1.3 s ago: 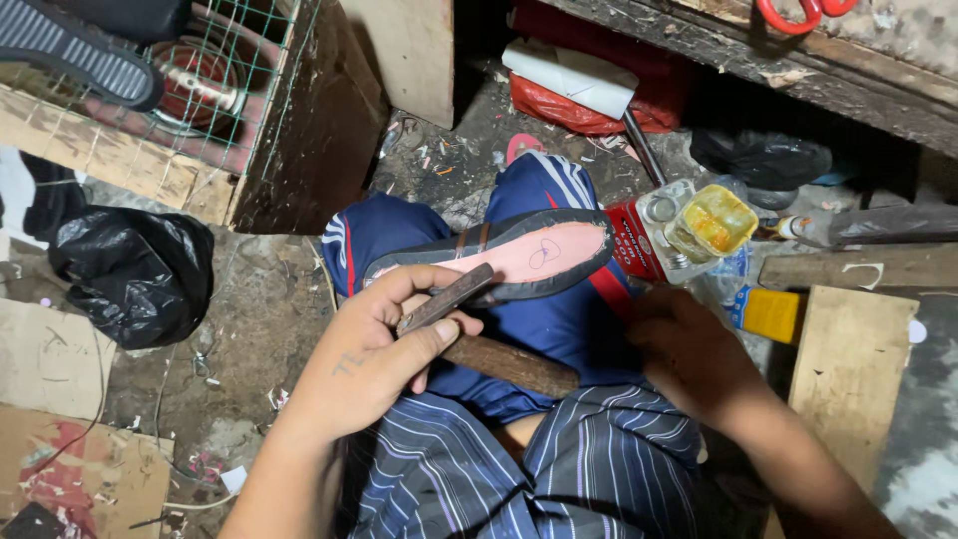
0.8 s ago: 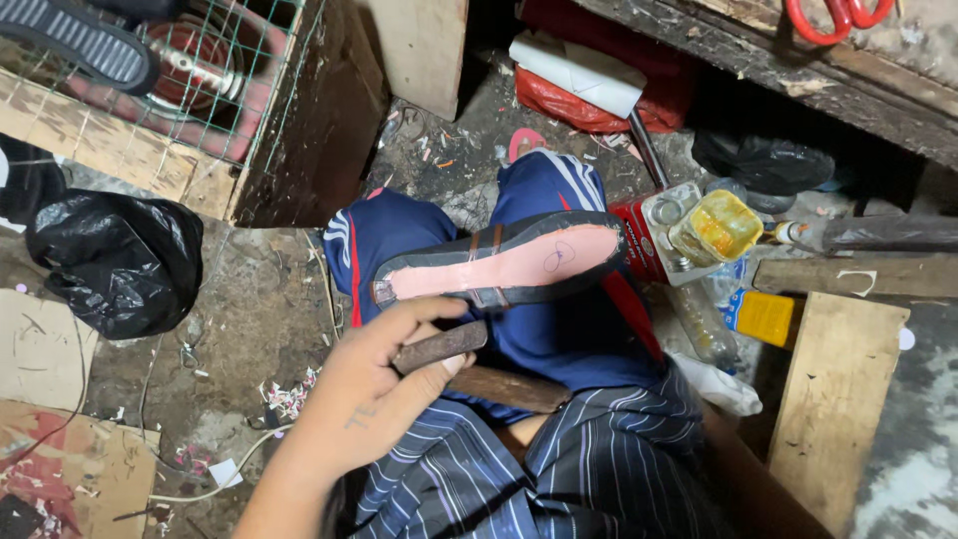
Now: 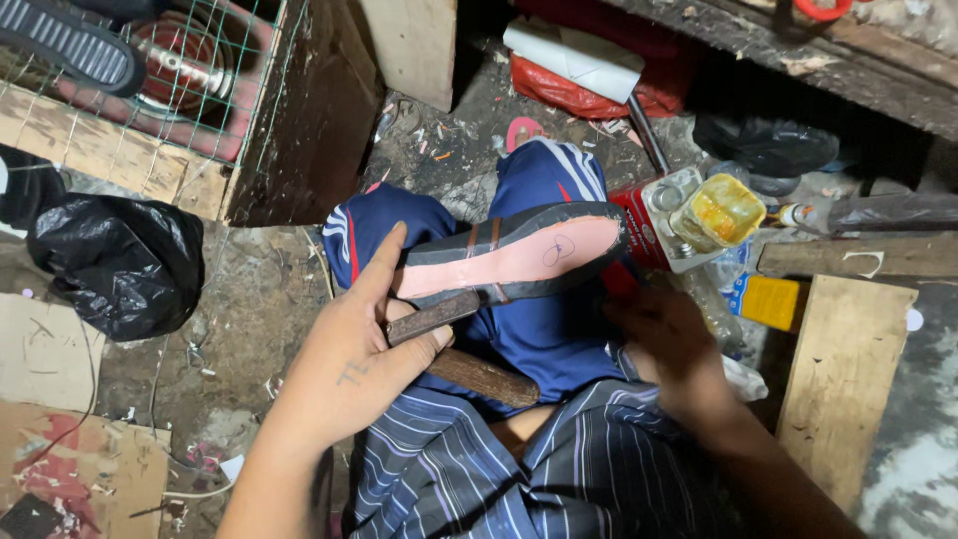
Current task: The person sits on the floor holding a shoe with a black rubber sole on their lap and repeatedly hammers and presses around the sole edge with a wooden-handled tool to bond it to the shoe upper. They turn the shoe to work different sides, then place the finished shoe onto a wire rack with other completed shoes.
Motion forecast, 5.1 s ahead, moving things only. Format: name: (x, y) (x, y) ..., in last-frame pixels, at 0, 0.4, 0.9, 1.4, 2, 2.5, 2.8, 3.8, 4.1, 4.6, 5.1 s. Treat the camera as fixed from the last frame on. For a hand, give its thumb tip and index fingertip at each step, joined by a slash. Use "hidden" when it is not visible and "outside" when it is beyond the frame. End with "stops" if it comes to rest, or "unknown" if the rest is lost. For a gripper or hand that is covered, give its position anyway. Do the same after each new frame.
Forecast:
wooden-handled hammer: (452, 365) (452, 364) (458, 372) (629, 263) outside stops
black shoe with pink underside: (506, 258) (508, 255) (501, 257) (483, 259) (477, 241) (411, 253) (463, 263) (443, 97) (378, 25) (312, 275) (357, 260)
black strapped shoe on wooden last: (108, 7) (108, 7) (108, 7) (108, 7) (108, 7) (108, 7) (108, 7) outside outside outside outside
left hand: (434, 342)/(395, 233) (431, 341)/(393, 233) (388, 332)/(392, 252) (482, 352)/(414, 208) (435, 315)/(401, 233) (373, 327)/(319, 263) (339, 308)/(329, 261) outside outside (245, 237)/(320, 203) (290, 267)/(357, 244)
right hand: (637, 347)/(622, 314) (703, 337)/(684, 318) (675, 318)/(678, 294) (636, 297)/(629, 254) outside (550, 158)/(580, 150) (561, 168)/(503, 207) (512, 177)/(467, 144) (437, 142)/(413, 30) outside outside

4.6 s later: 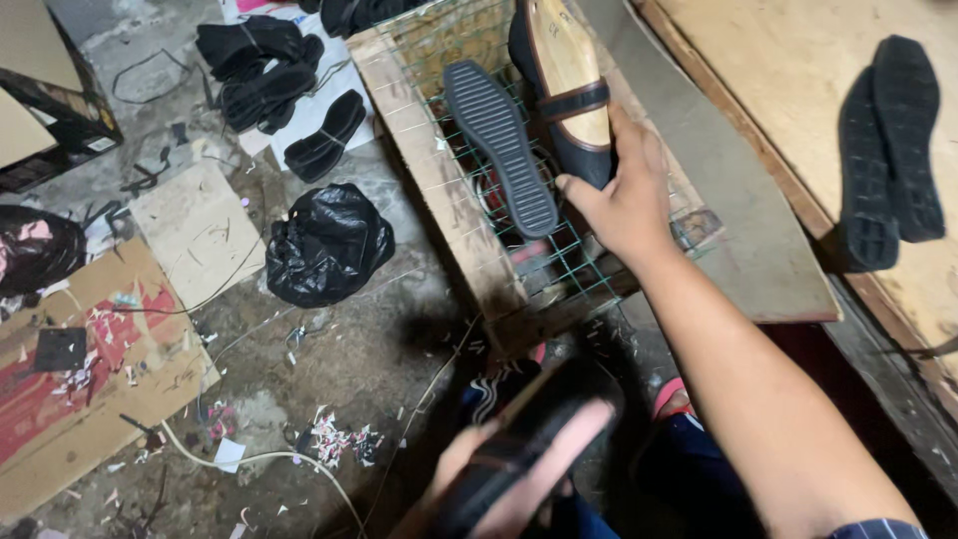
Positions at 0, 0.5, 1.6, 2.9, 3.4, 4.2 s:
black shoe with pink underside: (524, 449) (539, 441) (536, 410) (503, 192) stops
black ribbed rubber sole: (500, 147) (500, 147) (787, 257) (765, 467) (769, 484) (657, 244)
left hand: (524, 402)/(580, 408) (496, 410)/(557, 436) (529, 406)/(554, 360) (501, 204)/(489, 194) (455, 168)/(486, 161) (522, 236)/(488, 201)
right hand: (561, 178)/(611, 90) (546, 168)/(594, 89) (911, 418)/(836, 360) outside/(751, 502) (833, 535)/(754, 498) (626, 333)/(663, 309)

